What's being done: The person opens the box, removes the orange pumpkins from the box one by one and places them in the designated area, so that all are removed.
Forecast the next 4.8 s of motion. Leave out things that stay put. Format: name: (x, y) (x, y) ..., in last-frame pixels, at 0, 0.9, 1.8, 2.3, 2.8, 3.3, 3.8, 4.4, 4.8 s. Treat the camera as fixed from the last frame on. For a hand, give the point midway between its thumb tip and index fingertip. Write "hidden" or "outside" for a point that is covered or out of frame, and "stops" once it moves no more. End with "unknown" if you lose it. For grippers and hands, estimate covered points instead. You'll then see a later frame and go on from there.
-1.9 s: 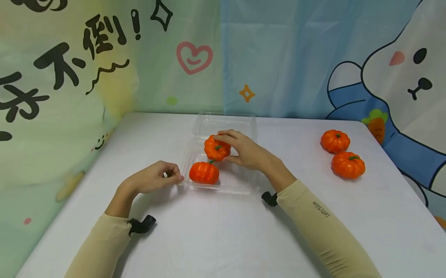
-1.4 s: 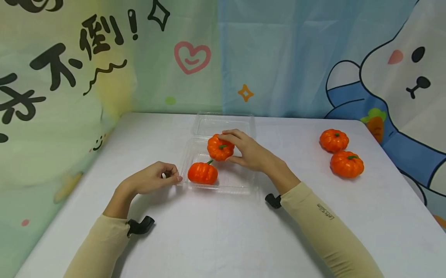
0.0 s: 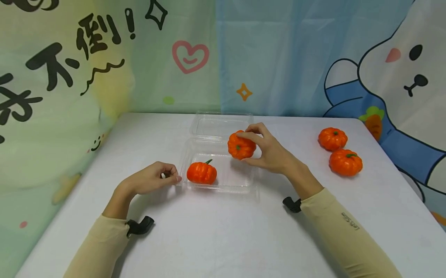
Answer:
small orange pumpkin: (241, 145) (260, 145) (293, 153) (313, 159) (325, 166) (338, 173) (351, 181) (360, 185) (359, 183)
right hand: (246, 148) (264, 149) (296, 157) (316, 163) (330, 169) (341, 175) (356, 183) (362, 185) (363, 183)

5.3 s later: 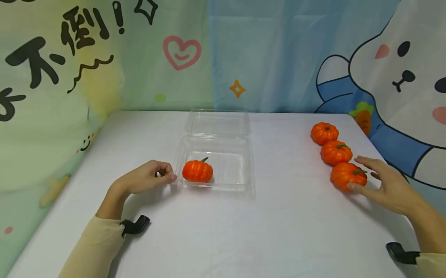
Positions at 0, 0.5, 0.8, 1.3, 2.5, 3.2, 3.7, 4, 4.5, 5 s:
right hand: (352, 173) (329, 161) (313, 155) (294, 151) (253, 150) (230, 152) (222, 156) (217, 159) (212, 160) (205, 162)

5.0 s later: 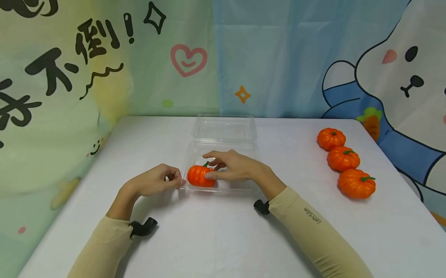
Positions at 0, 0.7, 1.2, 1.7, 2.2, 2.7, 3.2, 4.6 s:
small orange pumpkin: (202, 176) (203, 175) (212, 169) (225, 164) (239, 158) (258, 160) (273, 166) (334, 195)
right hand: (211, 166) (210, 169) (220, 168) (232, 164) (245, 159) (264, 161) (279, 168) (338, 197)

